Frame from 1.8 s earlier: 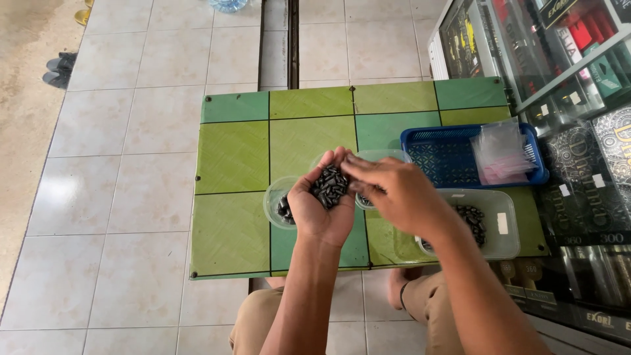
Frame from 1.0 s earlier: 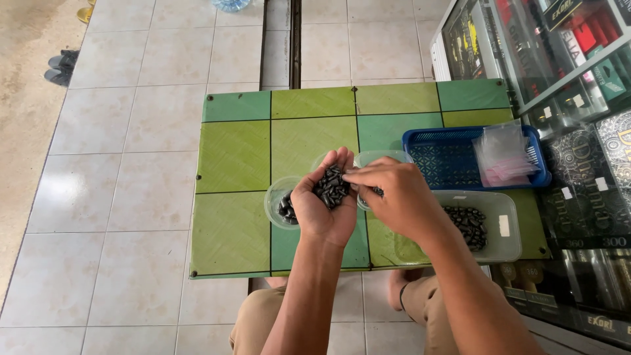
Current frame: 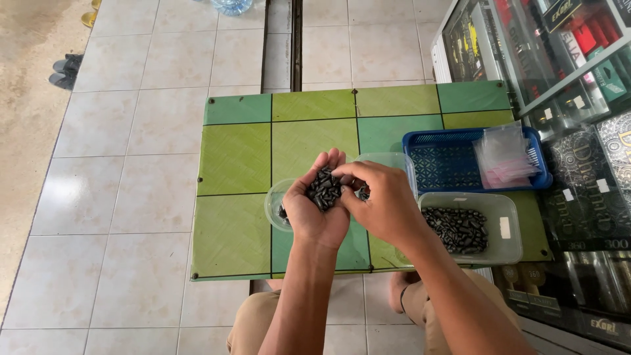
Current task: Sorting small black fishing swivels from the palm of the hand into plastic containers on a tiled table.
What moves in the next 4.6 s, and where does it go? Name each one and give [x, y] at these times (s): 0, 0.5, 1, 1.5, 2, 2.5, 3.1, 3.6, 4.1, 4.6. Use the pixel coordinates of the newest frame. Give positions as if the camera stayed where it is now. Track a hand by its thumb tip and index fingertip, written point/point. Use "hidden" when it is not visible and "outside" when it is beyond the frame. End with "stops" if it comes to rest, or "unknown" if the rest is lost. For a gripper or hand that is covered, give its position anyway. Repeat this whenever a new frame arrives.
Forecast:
handful of small black fishing swivels: [323, 188] [324, 187] [326, 189] [329, 187] [324, 187] [328, 185] [326, 185] [311, 190] [316, 195] [309, 192]
left hand: [316, 174]/[327, 154] [316, 174]/[325, 153] [320, 173]/[330, 154] [318, 170]/[331, 152] [312, 171]/[325, 151] [321, 169]/[325, 151] [316, 166]/[326, 153] [291, 173]/[310, 158] [304, 181]/[318, 159] [296, 179]/[305, 158]
right hand: [345, 188]/[332, 175] [392, 161]/[377, 151] [344, 186]/[333, 180] [370, 169]/[364, 164] [343, 185]/[337, 175] [385, 175]/[383, 172] [337, 198]/[334, 192] [338, 176]/[332, 161] [321, 179]/[313, 171] [324, 178]/[320, 163]

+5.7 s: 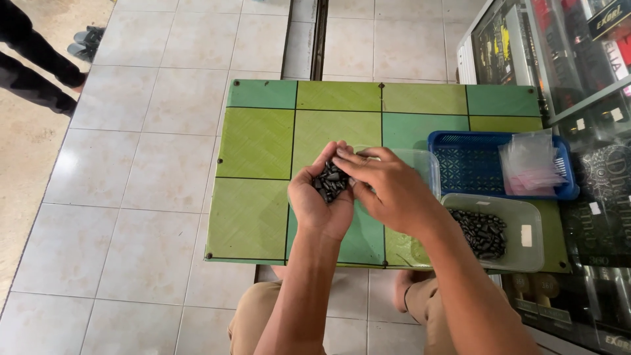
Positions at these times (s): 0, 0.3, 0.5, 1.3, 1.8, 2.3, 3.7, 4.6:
handful of small black fishing swivels: [331, 181] [340, 185] [343, 185] [348, 180] [351, 180] [344, 178] [347, 178] [337, 180]
left hand: [322, 169]/[333, 144] [334, 170]/[346, 148] [336, 167]/[349, 149] [343, 164]/[354, 143] [344, 164]/[355, 145] [335, 163]/[348, 142] [339, 163]/[354, 142] [330, 161]/[341, 142]
right hand: [357, 181]/[334, 162] [356, 171]/[347, 176] [357, 167]/[352, 170] [372, 172]/[359, 168] [388, 165]/[380, 161] [373, 179]/[356, 168] [373, 169]/[365, 160] [354, 175]/[348, 165]

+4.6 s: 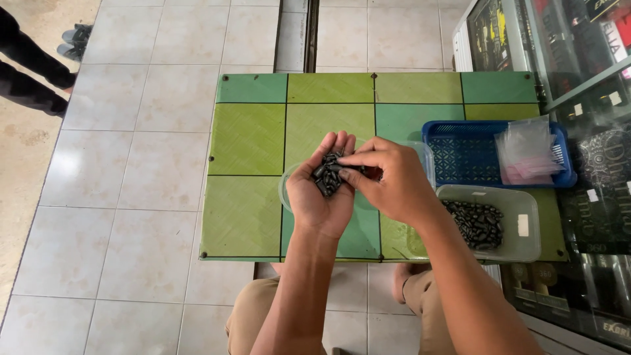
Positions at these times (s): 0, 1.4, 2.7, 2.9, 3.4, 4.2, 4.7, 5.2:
handful of small black fishing swivels: [329, 175] [311, 190] [291, 179] [284, 181] [287, 176] [373, 168] [366, 166] [363, 164]
left hand: [322, 156]/[333, 135] [296, 166]/[311, 152] [254, 165]/[294, 148] [260, 162]/[278, 151] [274, 157]/[283, 140] [359, 148]/[377, 137] [356, 144]/[377, 130] [351, 140]/[374, 129]
right hand: [345, 170]/[339, 160] [301, 192]/[292, 187] [283, 186]/[278, 183] [307, 153]/[305, 154] [302, 180]/[291, 142] [426, 144]/[417, 139] [397, 159]/[380, 155] [413, 136]/[406, 131]

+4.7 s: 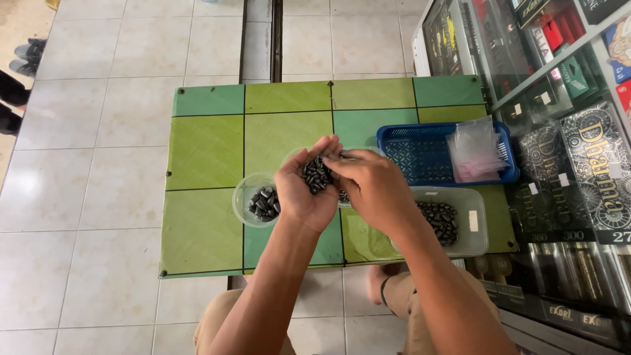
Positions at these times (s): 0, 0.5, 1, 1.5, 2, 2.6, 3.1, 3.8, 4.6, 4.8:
handful of small black fishing swivels: [317, 175] [314, 173] [316, 172] [309, 172] [307, 178] [308, 178] [311, 178] [309, 180] [305, 179] [302, 177]
left hand: [306, 154]/[326, 138] [301, 150]/[322, 139] [301, 151]/[321, 137] [291, 152]/[316, 138] [290, 150]/[311, 145] [307, 162]/[315, 138] [298, 156]/[323, 142] [304, 157]/[321, 143] [279, 148]/[317, 143] [274, 147]/[314, 141]
right hand: [340, 168]/[325, 164] [354, 144]/[347, 140] [335, 166]/[324, 162] [369, 151]/[359, 140] [325, 176]/[310, 173] [324, 182]/[306, 159] [325, 170]/[316, 165] [325, 171]/[315, 170] [324, 178]/[311, 168] [322, 173]/[310, 171]

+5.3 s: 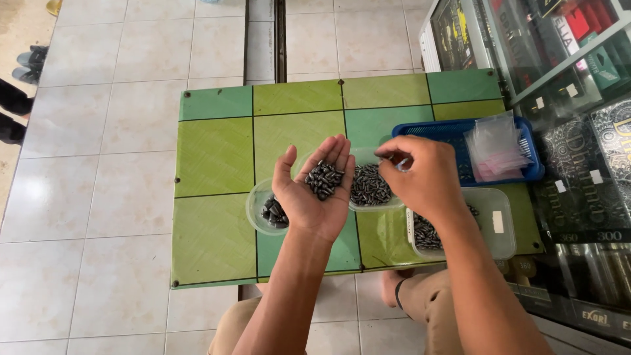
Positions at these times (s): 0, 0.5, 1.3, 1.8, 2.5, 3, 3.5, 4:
handful of small black fishing swivels: [323, 179] [318, 182] [329, 186] [297, 177] [237, 181] [242, 189] [281, 182] [317, 178]
left hand: [294, 148]/[335, 140] [289, 152]/[330, 143] [308, 152]/[344, 147] [275, 153]/[294, 149] [184, 170]/[222, 155] [184, 174]/[240, 151] [233, 158]/[284, 146] [273, 152]/[321, 142]
right hand: [379, 160]/[376, 156] [343, 178]/[332, 181] [340, 176]/[333, 170] [361, 142]/[354, 142] [291, 185]/[287, 175] [265, 191]/[248, 187] [333, 163]/[320, 157] [341, 182]/[327, 165]

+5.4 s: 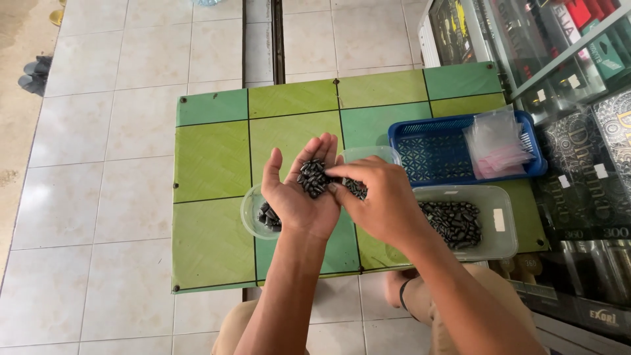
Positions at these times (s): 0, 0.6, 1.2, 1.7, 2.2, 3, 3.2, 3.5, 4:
handful of small black fishing swivels: [314, 177] [317, 180] [327, 182] [327, 180] [322, 180] [320, 181] [318, 181] [316, 182] [322, 181]
left hand: [275, 153]/[318, 143] [319, 162]/[327, 140] [327, 157]/[334, 140] [329, 166]/[335, 141] [307, 151]/[329, 138] [290, 150]/[328, 139] [288, 149]/[329, 139] [286, 152]/[327, 140] [291, 149]/[332, 140]
right hand: [334, 184]/[325, 172] [357, 162]/[350, 133] [339, 173]/[329, 169] [365, 152]/[359, 146] [340, 176]/[328, 162] [349, 168]/[340, 141] [334, 180]/[318, 167] [329, 173]/[320, 177] [374, 159]/[369, 156]

